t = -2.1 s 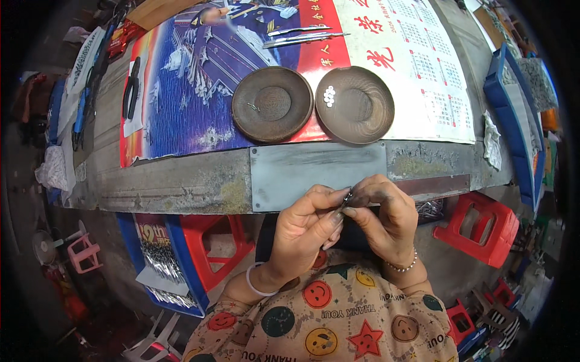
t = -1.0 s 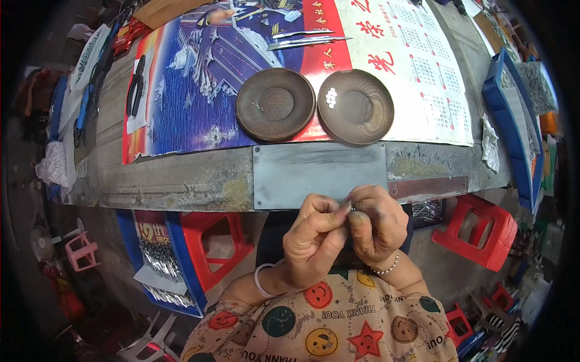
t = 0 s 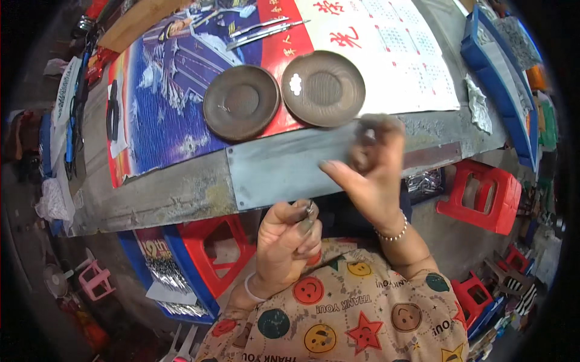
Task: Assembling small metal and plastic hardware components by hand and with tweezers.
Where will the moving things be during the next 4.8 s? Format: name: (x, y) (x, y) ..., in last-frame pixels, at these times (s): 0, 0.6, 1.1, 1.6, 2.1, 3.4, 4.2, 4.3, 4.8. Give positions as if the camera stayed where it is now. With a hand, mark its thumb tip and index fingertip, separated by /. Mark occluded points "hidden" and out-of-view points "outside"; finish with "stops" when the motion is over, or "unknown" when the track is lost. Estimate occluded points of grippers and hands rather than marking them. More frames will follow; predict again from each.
metal tweezers: (308, 212) (302, 212) (277, 151) (255, 156) (279, 149) (307, 218) (298, 232) (296, 229) (304, 224)
left hand: (303, 229)/(298, 214) (289, 221)/(292, 206) (261, 163)/(271, 150) (232, 173)/(252, 157) (253, 163)/(273, 150) (303, 237)/(295, 221) (296, 248)/(290, 232) (294, 245)/(290, 231) (300, 244)/(294, 225)
right hand: (321, 163)/(364, 121) (355, 169)/(373, 154) (360, 167)/(370, 164) (362, 164)/(370, 162) (354, 169)/(365, 166) (296, 226)/(310, 220) (302, 232)/(306, 228) (298, 231)/(303, 227) (300, 227)/(306, 219)

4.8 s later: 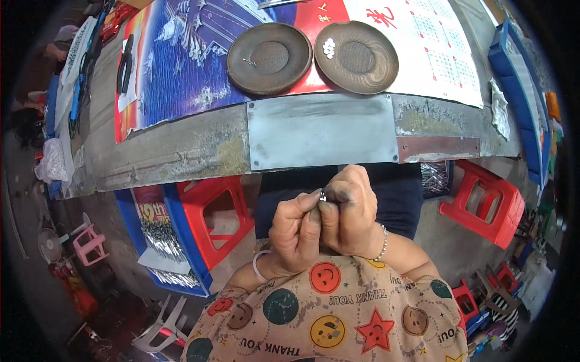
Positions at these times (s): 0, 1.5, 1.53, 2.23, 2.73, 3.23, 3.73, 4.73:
metal tweezers: (322, 196) (317, 192) (316, 191) (159, 248) hidden hidden hidden hidden
metal tweezers: outside outside outside outside outside outside outside (253, 189)
left hand: (314, 219)/(310, 197) (303, 210)/(299, 194) (303, 208)/(301, 191) (159, 250)/(158, 247) (164, 149)/(168, 137) outside (219, 1)/outside (252, 199)/(251, 180)
right hand: (317, 199)/(325, 191) (316, 195)/(313, 185) (319, 193)/(315, 182) (273, 221)/(281, 209) (283, 236)/(291, 224) (340, 216)/(350, 207) (358, 199)/(359, 183) (281, 56)/(283, 50)

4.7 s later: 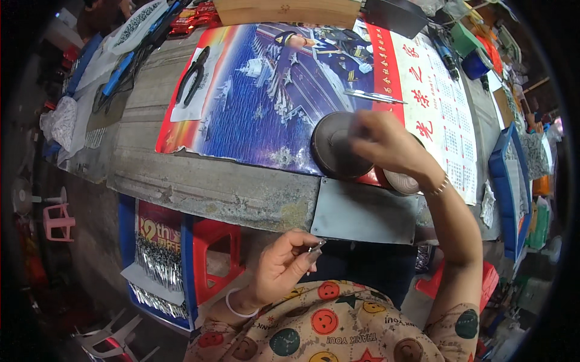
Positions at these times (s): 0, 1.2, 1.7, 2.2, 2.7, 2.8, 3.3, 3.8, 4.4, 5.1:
metal tweezers: (314, 248) (408, 267) (400, 268) (385, 235) (383, 248) (383, 249) (390, 237) (409, 241) (406, 234) (420, 260)
left hand: (312, 256)/(316, 241) (377, 276)/(384, 265) (371, 279)/(374, 268) (360, 243)/(372, 233) (360, 256)/(370, 247) (361, 256)/(371, 248) (369, 250)/(378, 238) (380, 250)/(387, 237) (378, 246)/(387, 230) (394, 275)/(408, 263)
right hand: (359, 145)/(360, 140) (397, 263)/(392, 252) (385, 275)/(381, 261) (414, 179)/(414, 170) (395, 167)/(398, 162) (395, 169)/(398, 164) (408, 240)/(409, 224) (396, 244)/(406, 235) (388, 246)/(401, 239) (399, 268)/(414, 261)

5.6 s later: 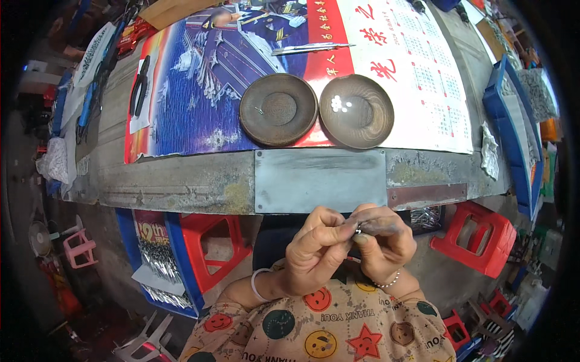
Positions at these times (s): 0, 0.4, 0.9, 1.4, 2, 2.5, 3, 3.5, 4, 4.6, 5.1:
metal tweezers: (357, 232) (363, 229) (358, 233) (348, 226) (340, 237) (344, 238) (346, 238) (348, 238) (308, 199) (317, 164) (310, 168)
left hand: (345, 246)/(353, 230) (349, 247)/(361, 232) (343, 248)/(352, 230) (333, 243)/(339, 231) (328, 232)/(346, 223) (335, 235)/(349, 226) (337, 234)/(351, 231) (339, 236)/(352, 231) (298, 203)/(313, 187) (296, 172)/(311, 163) (283, 178)/(306, 165)
right hand: (350, 235)/(362, 226) (356, 228)/(361, 224) (416, 178)/(425, 169) (331, 233)/(376, 206) (359, 218)/(362, 215) (356, 222)/(363, 222) (358, 222)/(365, 225) (357, 222)/(364, 225) (387, 206)/(383, 209) (306, 246)/(312, 239) (307, 239)/(306, 229)

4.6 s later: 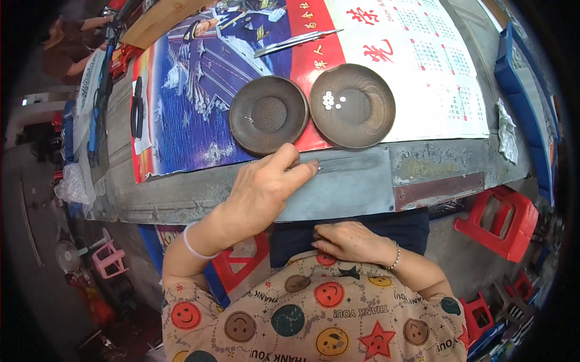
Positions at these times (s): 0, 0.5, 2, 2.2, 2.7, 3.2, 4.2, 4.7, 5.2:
metal tweezers: (317, 168) (309, 174) (318, 243) (315, 238) (318, 254) (320, 252) (316, 238) (312, 244) (306, 225)
left hand: (296, 179)/(311, 168) (283, 187)/(304, 172) (314, 261)/(308, 246) (316, 259)/(308, 244) (314, 265)/(308, 252) (315, 261)/(311, 247) (311, 254)/(310, 230) (304, 262)/(301, 245) (293, 254)/(284, 245)
right hand: (318, 247)/(325, 239) (320, 239)/(319, 228) (307, 250)/(320, 245) (313, 242)/(323, 241) (321, 254)/(326, 250) (322, 254)/(325, 248) (318, 250)/(322, 240) (305, 254)/(309, 243) (321, 229)/(321, 211)

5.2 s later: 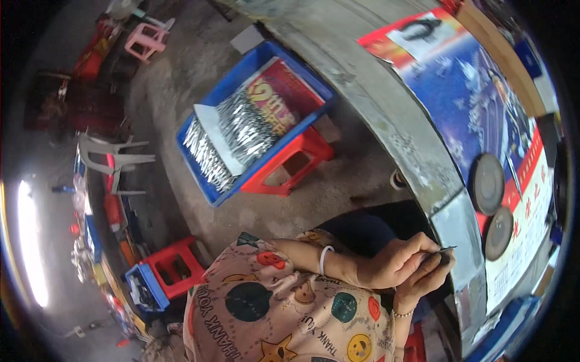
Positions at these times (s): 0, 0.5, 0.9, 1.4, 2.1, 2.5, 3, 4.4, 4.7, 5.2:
metal tweezers: (441, 251) (234, 104) hidden hidden hidden hidden hidden hidden hidden hidden
metal tweezers: (514, 176) (514, 176) (514, 176) (514, 176) (530, 158) (449, 174) (415, 228) (451, 264) (448, 269) (444, 266)
left hand: (420, 258)/(433, 249) (238, 107)/(237, 101) (231, 104)/(233, 101) (512, 179)/(517, 174) (526, 154)/(527, 154) (444, 180)/(454, 164) (412, 232)/(420, 227) (443, 257)/(458, 256) (440, 267)/(452, 264) (434, 267)/(445, 264)
right hand: (432, 259)/(440, 250) (406, 234)/(403, 233) (377, 248)/(388, 247) (380, 271)/(389, 268) (403, 290)/(410, 285) (478, 245)/(486, 245) (480, 176)/(484, 173) (468, 257)/(463, 258) (457, 264)/(450, 268) (447, 277)/(454, 273)

